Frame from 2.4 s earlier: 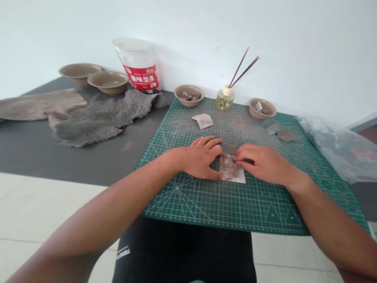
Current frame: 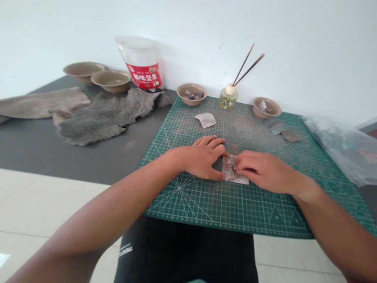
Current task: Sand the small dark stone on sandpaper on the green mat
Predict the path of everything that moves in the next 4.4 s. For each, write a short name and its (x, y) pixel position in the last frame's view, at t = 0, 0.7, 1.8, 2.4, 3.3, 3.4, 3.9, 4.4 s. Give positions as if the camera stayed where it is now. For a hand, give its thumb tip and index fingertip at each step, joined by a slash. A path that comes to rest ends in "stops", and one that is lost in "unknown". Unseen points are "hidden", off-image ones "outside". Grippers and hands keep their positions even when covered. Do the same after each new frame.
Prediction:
small dark stone: (235, 167) (230, 168) (227, 159) (227, 166) (233, 171) (229, 165) (241, 142) (247, 140)
left hand: (224, 179)/(225, 155) (223, 180)/(224, 156) (223, 179)/(225, 156) (224, 179)/(224, 156) (223, 180)/(224, 156) (223, 179)/(225, 156) (245, 151)/(237, 144) (246, 145)/(245, 133)
right hand: (237, 168)/(236, 172) (233, 170)/(231, 173) (234, 166)/(231, 168) (235, 168)/(232, 171) (237, 172)/(234, 176) (235, 170)/(233, 174) (247, 144)/(241, 138) (253, 144)/(251, 136)

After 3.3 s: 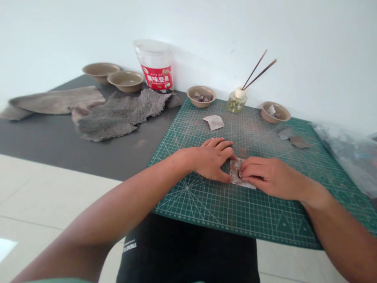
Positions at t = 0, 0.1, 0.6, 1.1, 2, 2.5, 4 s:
small dark stone: (240, 174) (238, 168) (251, 146) (257, 144) (259, 146) (258, 146) (267, 143)
left hand: (230, 183)/(232, 159) (231, 182)/(232, 159) (255, 155)/(247, 148) (256, 149)/(256, 137) (261, 153)/(264, 145) (261, 153)/(252, 147) (262, 151)/(263, 143)
right hand: (245, 176)/(242, 179) (244, 174)/(241, 178) (258, 148)/(251, 142) (263, 148)/(261, 140) (266, 148)/(262, 138) (263, 150)/(260, 140) (274, 146)/(270, 137)

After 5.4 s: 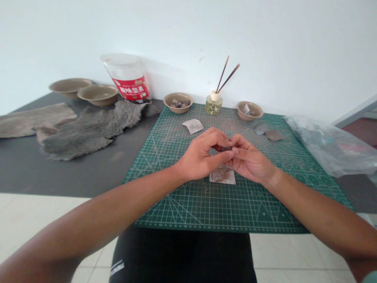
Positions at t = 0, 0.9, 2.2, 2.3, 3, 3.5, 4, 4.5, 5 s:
small dark stone: (227, 149) (226, 154) (219, 162) (219, 162) (220, 163) (219, 155) (222, 159) (223, 156) (217, 167)
left hand: (234, 155)/(230, 151) (230, 144)/(225, 150) (212, 173)/(216, 156) (212, 173)/(215, 156) (212, 175)/(215, 157) stops
right hand: (233, 151)/(232, 145) (230, 152)/(230, 149) (223, 165)/(218, 166) (222, 166)/(218, 168) (221, 166)/(221, 169) (223, 161)/(222, 164) (223, 161)/(222, 164) (223, 162)/(223, 164) (220, 168)/(219, 172)

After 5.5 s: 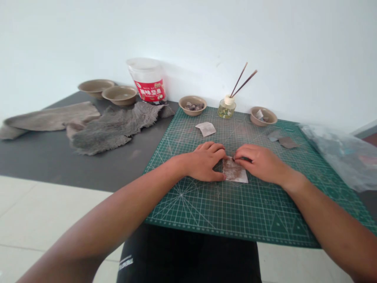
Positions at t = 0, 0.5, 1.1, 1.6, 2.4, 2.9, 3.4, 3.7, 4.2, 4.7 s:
small dark stone: (234, 158) (236, 167) (229, 168) (237, 164) (230, 171) (234, 162) (230, 169) (232, 171) (236, 160) (231, 169)
right hand: (237, 165)/(235, 168) (237, 172)/(236, 174) (234, 172)/(231, 174) (238, 169)/(235, 172) (235, 173)/(232, 175) (236, 169)/(234, 171) (237, 170)/(234, 173) (237, 172)/(236, 175) (238, 167)/(238, 171) (238, 171)/(236, 174)

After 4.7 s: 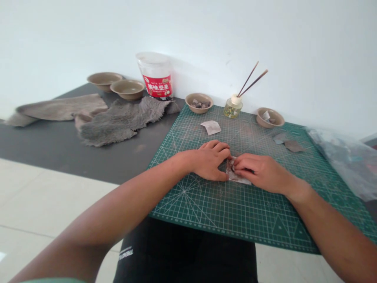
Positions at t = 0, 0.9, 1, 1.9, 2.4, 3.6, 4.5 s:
small dark stone: (234, 167) (239, 167) (232, 169) (240, 164) (234, 160) (236, 159) (237, 168)

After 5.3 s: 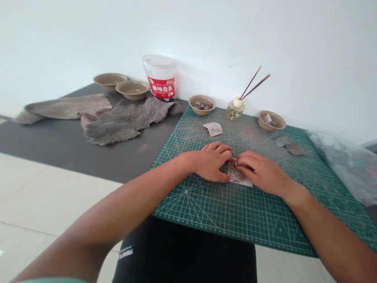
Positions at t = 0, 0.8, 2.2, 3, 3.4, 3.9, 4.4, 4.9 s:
small dark stone: (236, 164) (242, 159) (243, 172) (232, 166) (240, 160) (234, 169) (242, 160) (240, 174)
right hand: (243, 167)/(240, 169) (243, 166)/(244, 168) (243, 174)/(243, 177) (242, 169)/(240, 172) (243, 167)/(241, 168) (241, 169)/(238, 171) (244, 166)/(243, 169) (242, 176)/(244, 179)

